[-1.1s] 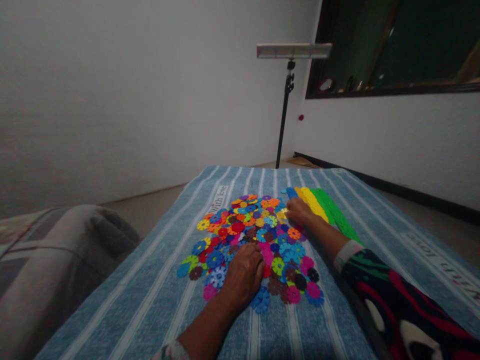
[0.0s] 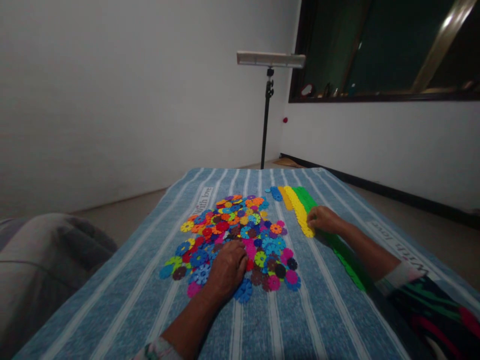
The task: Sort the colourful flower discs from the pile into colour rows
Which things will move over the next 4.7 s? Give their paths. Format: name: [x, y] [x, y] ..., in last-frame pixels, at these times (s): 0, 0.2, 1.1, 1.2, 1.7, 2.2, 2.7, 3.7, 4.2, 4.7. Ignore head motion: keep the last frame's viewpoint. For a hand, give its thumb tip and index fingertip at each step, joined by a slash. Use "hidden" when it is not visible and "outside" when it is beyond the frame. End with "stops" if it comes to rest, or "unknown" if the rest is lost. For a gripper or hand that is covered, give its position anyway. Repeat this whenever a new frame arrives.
right hand: [311, 225]/[307, 226] [303, 220]/[300, 221] [266, 224]/[269, 226] [266, 225]/[269, 227] [265, 229]/[265, 225] [263, 230]/[265, 228] [264, 228]/[265, 226] [268, 216]/[267, 215] [265, 218]/[264, 215] [272, 215]/[274, 217]

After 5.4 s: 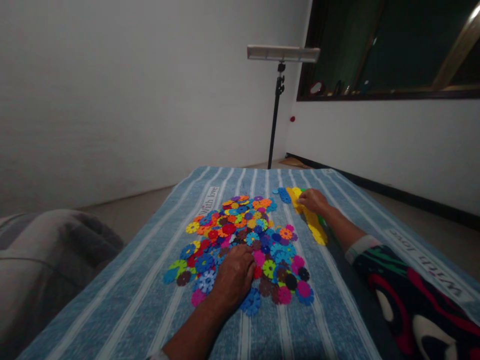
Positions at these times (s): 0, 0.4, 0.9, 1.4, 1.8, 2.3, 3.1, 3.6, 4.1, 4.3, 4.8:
left hand: [252, 262]/[255, 267] [252, 261]/[255, 267] [252, 261]/[256, 267] [252, 261]/[256, 267] [252, 262]/[255, 267] [253, 261]/[256, 268] [254, 264]/[257, 270] [253, 264]/[257, 271] [253, 265]/[257, 270] [253, 259]/[260, 254] [251, 255]/[250, 258]

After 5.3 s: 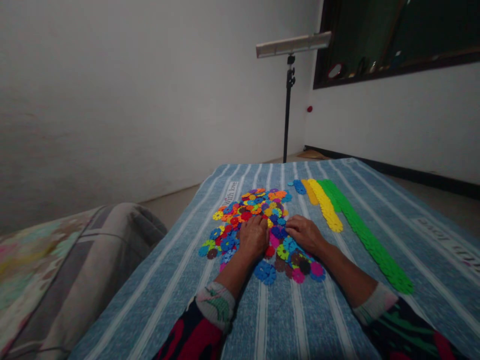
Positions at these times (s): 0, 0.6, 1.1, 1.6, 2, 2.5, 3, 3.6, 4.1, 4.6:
yellow flower disc: hidden hidden hidden [258, 212] [277, 225] [322, 214] [334, 225] [335, 226] hidden hidden
left hand: [268, 228]/[268, 227] [264, 225]/[265, 224] [266, 225]/[263, 225] [262, 217]/[263, 221] [272, 220]/[274, 225] [270, 223]/[274, 224] [265, 223]/[268, 224] stops
right hand: [287, 229]/[285, 234] [287, 229]/[285, 233] [287, 229]/[285, 233] [287, 228]/[285, 233] [282, 224]/[279, 226] [324, 211]/[322, 218] [340, 219]/[340, 227] [337, 217]/[329, 217] [326, 210]/[335, 199] [323, 210]/[329, 200]

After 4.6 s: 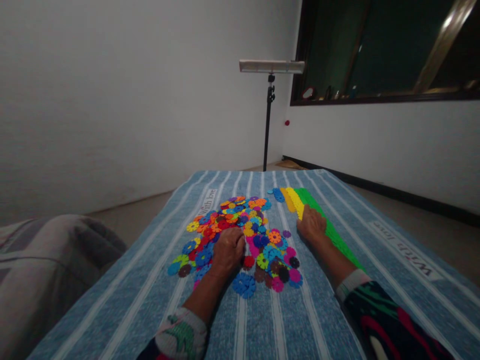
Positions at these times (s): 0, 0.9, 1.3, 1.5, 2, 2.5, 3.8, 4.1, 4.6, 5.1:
golden yellow flower disc: hidden hidden hidden hidden hidden [246, 232] [294, 207] [294, 209] stops
right hand: [301, 219]/[306, 210] [299, 214]/[303, 208] [300, 212]/[302, 208] [293, 213]/[296, 207] [248, 235]/[247, 229] [248, 235]/[251, 231] [295, 206]/[295, 207] [298, 208]/[296, 211] [298, 209]/[294, 210] unknown

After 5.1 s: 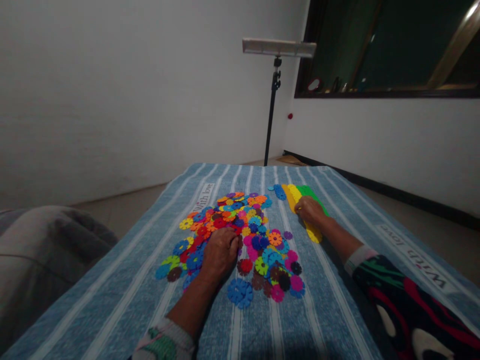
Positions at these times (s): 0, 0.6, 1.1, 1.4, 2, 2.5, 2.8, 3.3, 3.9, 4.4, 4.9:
left hand: [236, 237]/[239, 242] [236, 238]/[240, 242] [237, 240]/[240, 246] [237, 242]/[240, 246] [242, 239]/[245, 239] [249, 247]/[251, 250] [248, 250]/[249, 253] [247, 250]/[248, 254] [249, 240]/[249, 244] [250, 241]/[250, 242] [247, 237]/[246, 242]

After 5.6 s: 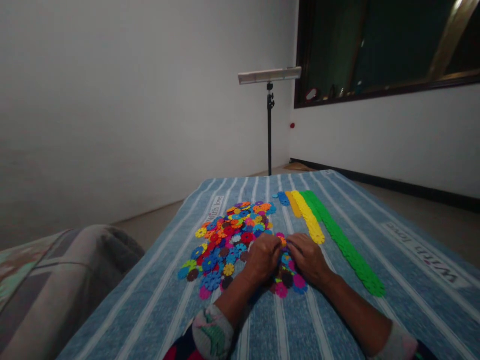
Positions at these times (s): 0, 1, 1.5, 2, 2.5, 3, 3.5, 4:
golden yellow flower disc: [283, 242] [302, 212] [301, 216] stops
left hand: [277, 247]/[279, 253] [305, 283]/[300, 264] [311, 303]/[305, 274] [310, 301]/[303, 283] [296, 281]/[299, 268] [267, 266]/[274, 261] [252, 250]/[257, 249] [254, 252]/[257, 250]
right hand: [289, 244]/[283, 243] [304, 209]/[304, 215] [302, 211]/[302, 216] [285, 234]/[285, 239] [283, 238]/[278, 232] [269, 228]/[264, 225] [274, 232]/[270, 232] [273, 241]/[270, 242]

